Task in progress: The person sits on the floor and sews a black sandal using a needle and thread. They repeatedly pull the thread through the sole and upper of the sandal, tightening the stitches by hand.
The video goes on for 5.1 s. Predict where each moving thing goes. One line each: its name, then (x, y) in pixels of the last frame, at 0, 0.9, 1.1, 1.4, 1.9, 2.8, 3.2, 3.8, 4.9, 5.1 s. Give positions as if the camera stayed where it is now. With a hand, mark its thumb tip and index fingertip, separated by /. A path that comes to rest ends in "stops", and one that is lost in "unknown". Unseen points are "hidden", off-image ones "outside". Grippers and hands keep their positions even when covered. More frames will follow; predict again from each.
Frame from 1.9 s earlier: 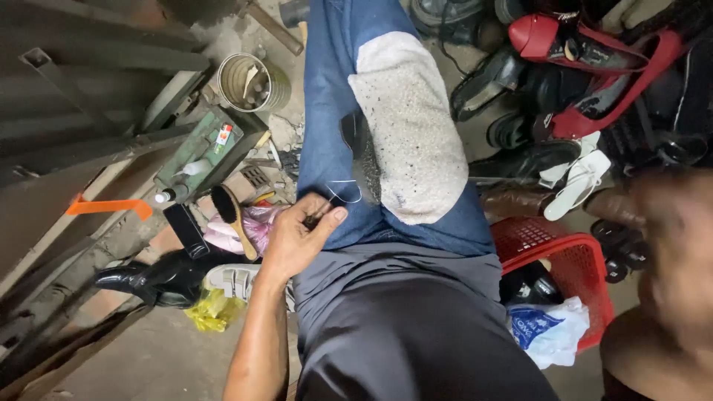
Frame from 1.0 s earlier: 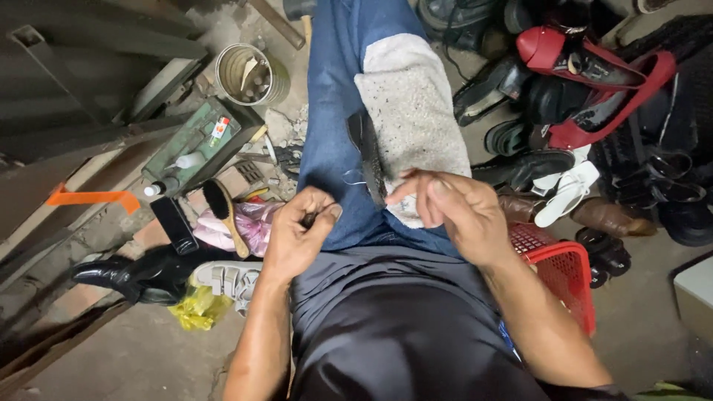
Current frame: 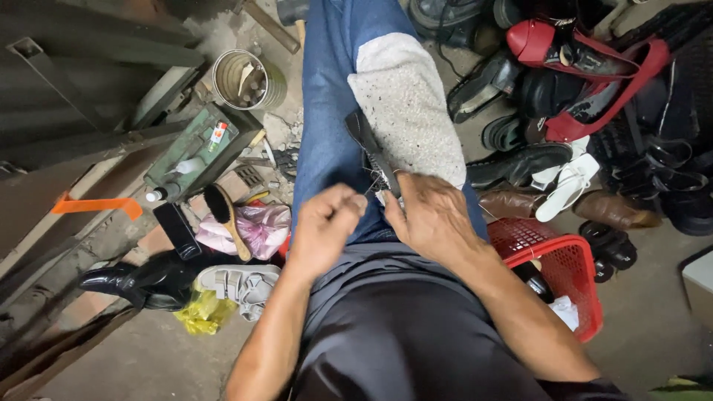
black sandal with white stitching: (373, 154) (363, 155) (363, 155) (363, 155) (363, 155) (399, 153) (427, 143) (423, 145) (428, 142) (414, 148)
wooden-handled sewing awl: (362, 196) (300, 224) (286, 222) (335, 208) (344, 207) (390, 197) (385, 174) (441, 166) (434, 172) (421, 174)
white thread: (373, 182) (353, 188) (363, 183) (360, 183) (367, 190) (390, 186) (431, 171) (431, 171) (431, 171) hidden
left hand: (360, 200)/(362, 217) (331, 216)/(335, 212) (311, 221)/(308, 215) (360, 203)/(354, 176) (360, 196)/(371, 186) (396, 193)/(410, 176) (379, 196)/(389, 171) (441, 179)/(465, 164) (425, 192)/(450, 178) (399, 188)/(431, 171)
right hand: (384, 194)/(396, 186) (451, 183)/(453, 206) (480, 156)/(503, 135) (397, 187)/(396, 167) (415, 173)/(417, 201) (423, 191)/(447, 209) (482, 177)/(470, 182) (476, 178)/(464, 173) (464, 173)/(471, 181) (436, 185)/(450, 192)

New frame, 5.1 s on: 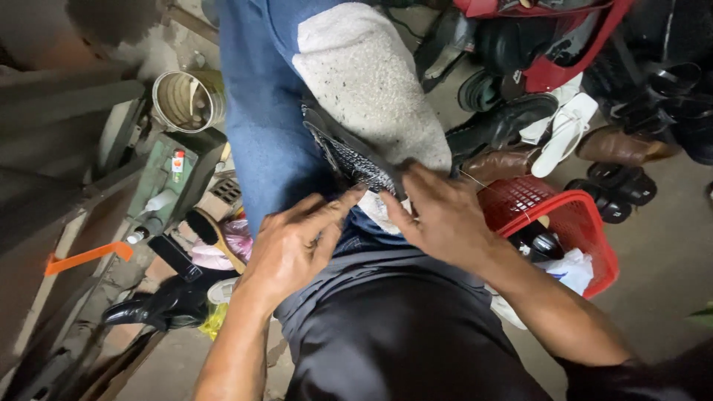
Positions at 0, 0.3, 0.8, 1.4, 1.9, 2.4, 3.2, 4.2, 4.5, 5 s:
black sandal with white stitching: (354, 156) (344, 163) (323, 168) (310, 180) (305, 180) (302, 183) (287, 191) (302, 182) (289, 179) (289, 179)
wooden-handled sewing awl: (354, 195) (345, 200) (328, 201) (305, 216) (303, 219) (260, 251) (288, 226) (309, 217) (228, 272) (295, 222)
white thread: hidden hidden hidden (346, 216) (330, 205) (285, 227) (303, 214) (321, 201) (278, 231) (298, 212)
left hand: (334, 215)/(365, 191) (326, 218)/(357, 196) (321, 215)/(337, 203) (314, 220)/(315, 214) (320, 223)/(314, 212) (294, 249)/(268, 255) (310, 211)/(313, 207) (326, 208)/(324, 206) (255, 265)/(258, 264) (312, 213)/(309, 194)
right hand: (382, 196)/(401, 198) (364, 200)/(382, 201) (357, 209)/(366, 202) (354, 232)/(345, 236) (339, 211)/(319, 184) (338, 206)/(327, 207) (315, 234)/(318, 189) (345, 210)/(369, 212) (420, 163)/(437, 195) (333, 199)/(322, 173)

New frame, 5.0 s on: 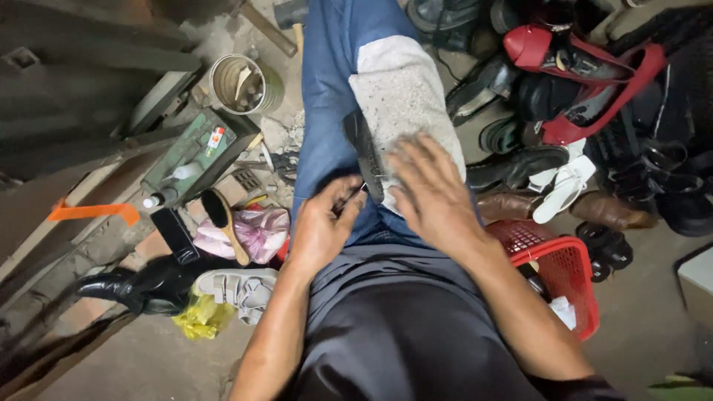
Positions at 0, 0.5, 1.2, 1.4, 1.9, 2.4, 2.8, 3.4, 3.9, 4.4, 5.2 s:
black sandal with white stitching: (364, 154) (364, 154) (379, 169) (406, 169) (496, 215) (460, 283) (467, 262) (536, 326) (449, 263) (426, 196) (371, 184)
wooden-handled sewing awl: (343, 203) (345, 203) (339, 210) (314, 200) (309, 198) (301, 194) (292, 219) (382, 263) (367, 231) (392, 196) (315, 182)
white thread: (362, 186) (370, 184) (363, 205) (352, 225) (410, 249) (474, 277) hidden hidden hidden hidden hidden
left hand: (362, 196)/(362, 180) (362, 193)/(371, 182) (357, 206)/(358, 187) (320, 216)/(321, 197) (315, 211)/(310, 190) (311, 203)/(308, 186) (304, 229)/(303, 211) (415, 271)/(395, 263) (354, 260)/(364, 232) (375, 226)/(387, 195) (303, 220)/(302, 190)
right hand: (389, 185)/(387, 158) (376, 210)/(382, 165) (399, 193)/(421, 209) (464, 179)/(463, 200) (631, 244)/(570, 261) (589, 253)/(527, 283) (554, 200)/(536, 235) (558, 253)/(539, 270) (452, 232)/(476, 244) (409, 192)/(436, 200) (364, 176)/(387, 175)

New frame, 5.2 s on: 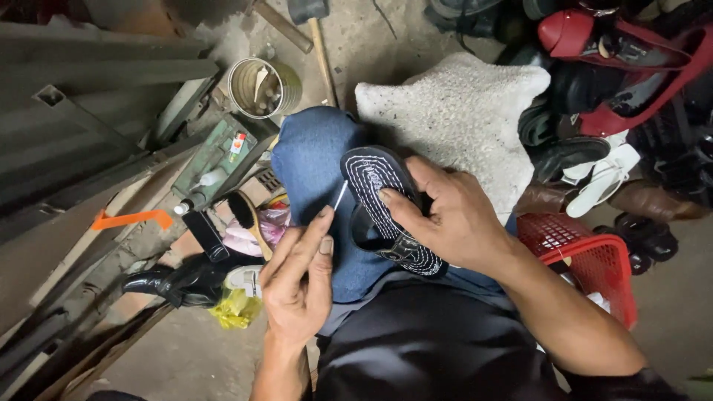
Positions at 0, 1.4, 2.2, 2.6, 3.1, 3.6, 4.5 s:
black sandal with white stitching: (392, 212) (386, 203) (382, 215) (384, 218) (375, 277) (403, 243) (410, 231)
wooden-handled sewing awl: (335, 206) (366, 189) (355, 197) (370, 204) (391, 205) (364, 206) (365, 186)
white thread: hidden hidden hidden (400, 280) (451, 217) (409, 232) (376, 254)
left hand: (325, 244)/(323, 216) (343, 224)/(369, 181) (344, 206)/(360, 195) (365, 198)/(369, 194) (363, 223)/(368, 223) (368, 205)/(371, 203) (374, 189)/(362, 202)
right hand: (385, 196)/(408, 193) (389, 205)/(401, 198) (370, 279)/(383, 186) (404, 296)/(413, 231) (528, 184)/(524, 175) (460, 246)/(431, 245) (432, 197)/(401, 148)

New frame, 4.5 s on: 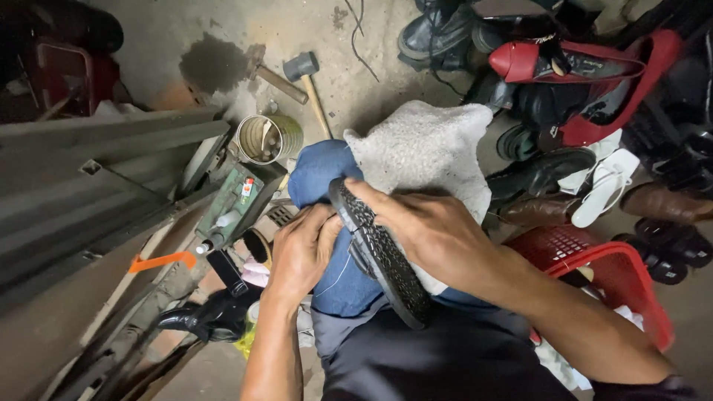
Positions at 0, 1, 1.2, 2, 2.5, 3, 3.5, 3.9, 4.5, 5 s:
black sandal with white stitching: (380, 252) (371, 253) (377, 248) (383, 229) (385, 230) (407, 254) (391, 269) (396, 262) stops
wooden-handled sewing awl: (336, 215) (278, 255) (293, 250) (324, 238) (336, 263) (353, 231) (277, 279) (270, 291) (355, 248) (352, 239)
white thread: (340, 273) (322, 223) (327, 221) (342, 212) (341, 230) (364, 210) (332, 240) (331, 238) (369, 262) (419, 234)
left hand: (342, 217)/(336, 229) (302, 246)/(291, 261) (318, 241)/(314, 251) (338, 234)/(343, 222) (346, 246)/(336, 275) (370, 226)/(361, 217) (292, 268)/(302, 282) (273, 267)/(279, 269) (336, 237)/(338, 233) (354, 231)/(359, 218)
right hand: (383, 219)/(349, 181) (391, 227)/(359, 189) (414, 244)/(400, 253) (363, 242)/(379, 188) (366, 241)/(387, 212) (404, 247)/(422, 256) (393, 264)/(385, 233) (427, 294)/(439, 273) (517, 355)/(505, 357) (514, 279)/(505, 289)

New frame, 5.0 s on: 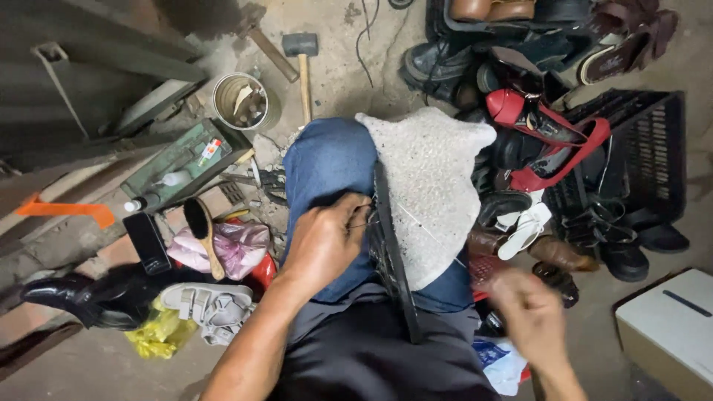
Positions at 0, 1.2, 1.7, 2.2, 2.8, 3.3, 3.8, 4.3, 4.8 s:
black sandal with white stitching: (392, 250) (501, 187) (516, 223) (519, 227) (520, 229) (519, 233) (489, 286) (431, 287) (362, 298)
wooden-handled sewing awl: (359, 221) (387, 236) (396, 203) (415, 221) (440, 230) (444, 221) (437, 218) (418, 219) (357, 240)
white thread: (423, 228) hidden hidden hidden hidden hidden hidden (512, 259) (438, 241)
left hand: (364, 212)/(368, 201) (408, 245)/(399, 205) (406, 211)/(414, 180) (390, 253)/(408, 224) (414, 254)/(440, 230) (415, 250)/(439, 224) (408, 242)/(436, 219) (414, 233)/(419, 235) (373, 249)/(380, 241)
right hand: (496, 283)/(484, 291) (510, 232)/(495, 224) (518, 236)/(516, 215) (524, 238)/(520, 212) (526, 238)/(511, 215) (521, 245)/(514, 220) (466, 289)/(497, 255) (451, 295)/(454, 260) (498, 239)/(509, 235)

